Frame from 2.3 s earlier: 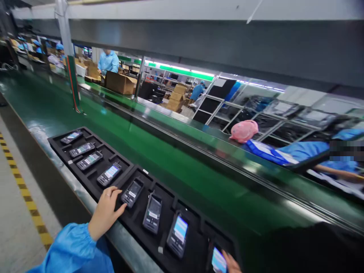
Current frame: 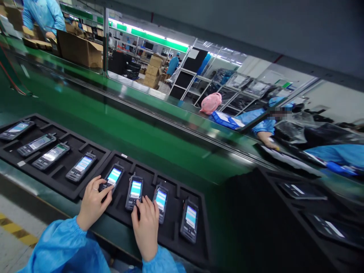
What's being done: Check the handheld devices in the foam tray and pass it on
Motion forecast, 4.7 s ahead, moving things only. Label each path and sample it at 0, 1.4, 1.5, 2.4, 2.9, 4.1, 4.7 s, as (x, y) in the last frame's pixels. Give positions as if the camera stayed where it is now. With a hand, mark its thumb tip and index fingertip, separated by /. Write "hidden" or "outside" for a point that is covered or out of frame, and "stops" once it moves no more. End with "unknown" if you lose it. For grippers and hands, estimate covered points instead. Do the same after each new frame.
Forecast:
left hand: (109, 191)/(113, 187) (119, 182)/(119, 171) (120, 182)/(119, 173) (113, 184)/(116, 178) (111, 184)/(115, 175) (108, 185)/(114, 178) (159, 227)/(164, 218)
right hand: (138, 208)/(137, 202) (138, 195)/(142, 185) (137, 195)/(141, 185) (141, 195)/(142, 186) (141, 197)/(137, 192) (172, 204)/(174, 195) (194, 245)/(192, 234)

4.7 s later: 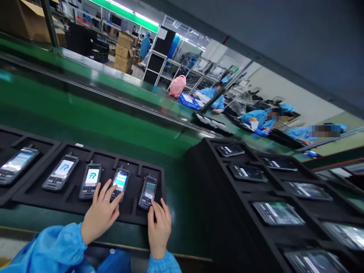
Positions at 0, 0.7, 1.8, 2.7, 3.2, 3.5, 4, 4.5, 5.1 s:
left hand: (118, 203)/(124, 194) (116, 202)/(122, 194) (116, 202)/(122, 194) (116, 201)/(123, 193) (115, 201)/(121, 193) (114, 201)/(122, 193) (114, 202)/(122, 193) (122, 188)/(123, 172) (123, 189)/(125, 176)
right hand: (150, 209)/(150, 201) (151, 207)/(150, 202) (151, 207)/(149, 201) (150, 204)/(149, 203) (150, 204)/(149, 203) (150, 204)/(149, 203) (150, 205)/(148, 204) (147, 192)/(154, 182) (146, 193)/(153, 183)

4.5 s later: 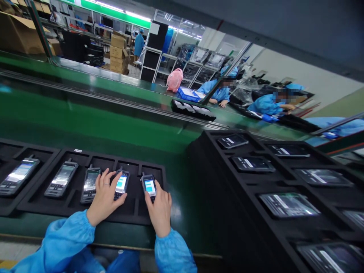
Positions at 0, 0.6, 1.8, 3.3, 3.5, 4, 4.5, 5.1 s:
black handheld device: (61, 179) (61, 179) (61, 179) (76, 213) (80, 213) (75, 210) (73, 210) (77, 211)
left hand: (123, 190)/(122, 173) (124, 190)/(125, 177) (121, 194)/(123, 184) (67, 200)/(80, 185) (68, 204)/(80, 186) (52, 220)/(64, 184) (65, 229)/(66, 184) (67, 227)/(72, 185)
right hand: (148, 191)/(155, 181) (147, 192)/(154, 182) (155, 195)/(154, 188) (62, 238)/(52, 231) (69, 234)/(60, 230) (48, 250)/(73, 205) (49, 250)/(78, 199) (53, 253)/(80, 199)

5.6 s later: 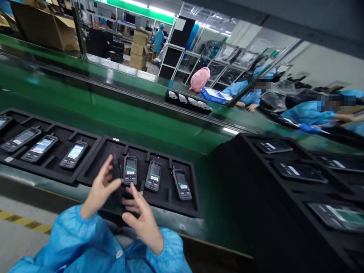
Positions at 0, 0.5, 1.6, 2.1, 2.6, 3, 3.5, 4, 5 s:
black handheld device: (117, 180) (108, 157) (106, 161) stops
black handheld device: (131, 170) (130, 166) (122, 193) (124, 189) (132, 191) (137, 193) (136, 187) (135, 164) (135, 167)
black handheld device: (154, 175) (154, 175) (154, 175) (154, 175) (154, 175) (154, 175) (154, 175) (154, 171) (127, 192)
left hand: (120, 175)/(109, 154) (112, 158)/(106, 147) (126, 181)/(122, 163) (126, 195)/(116, 162) (131, 197)/(123, 163) (134, 195)/(127, 164) (135, 192)/(129, 165) (137, 167)/(132, 150) (126, 174)/(126, 164)
right hand: (124, 210)/(132, 182) (124, 175)/(139, 157) (123, 210)/(131, 186) (121, 209)/(128, 180) (117, 227)/(129, 177) (125, 223)/(134, 180) (133, 204)/(135, 179) (148, 175)/(161, 165) (135, 207)/(133, 202)

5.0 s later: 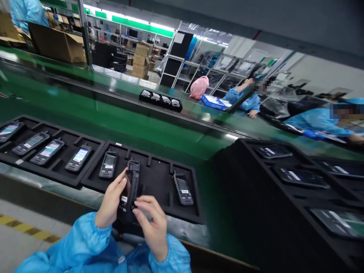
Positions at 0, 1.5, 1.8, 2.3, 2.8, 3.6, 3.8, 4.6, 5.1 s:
black handheld device: (129, 194) (135, 195) (134, 192) (136, 192) (139, 188) (163, 183) stops
black handheld device: (183, 189) (183, 189) (183, 189) (183, 189) (183, 189) (181, 183) (181, 183) (136, 192) (136, 192)
left hand: (128, 176)/(128, 168) (136, 200)/(125, 165) (135, 201)/(126, 165) (136, 202)/(129, 166) (138, 201)/(130, 167) (155, 200)/(161, 187) (153, 195)/(158, 184) (139, 184)/(137, 172) (137, 184)/(133, 171)
right hand: (136, 209)/(134, 204) (129, 210)/(139, 184) (131, 210)/(137, 185) (134, 211)/(140, 186) (141, 204)/(142, 184) (173, 183)/(183, 176) (178, 190)/(188, 183) (138, 209)/(137, 204) (143, 207)/(144, 191)

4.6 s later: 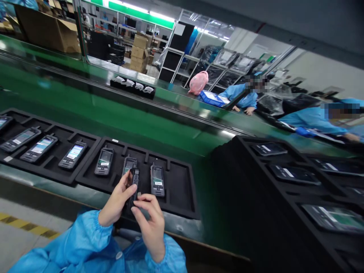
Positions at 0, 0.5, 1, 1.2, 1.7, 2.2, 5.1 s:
left hand: (136, 182)/(134, 170) (133, 182)/(130, 168) (133, 198)/(129, 165) (134, 200)/(130, 166) (139, 206)/(135, 168) (138, 194)/(135, 166) (81, 174)/(81, 164)
right hand: (135, 207)/(133, 203) (139, 205)/(141, 189) (131, 213)/(136, 183) (129, 214)/(137, 181) (135, 211)/(139, 182) (140, 201)/(140, 184) unknown

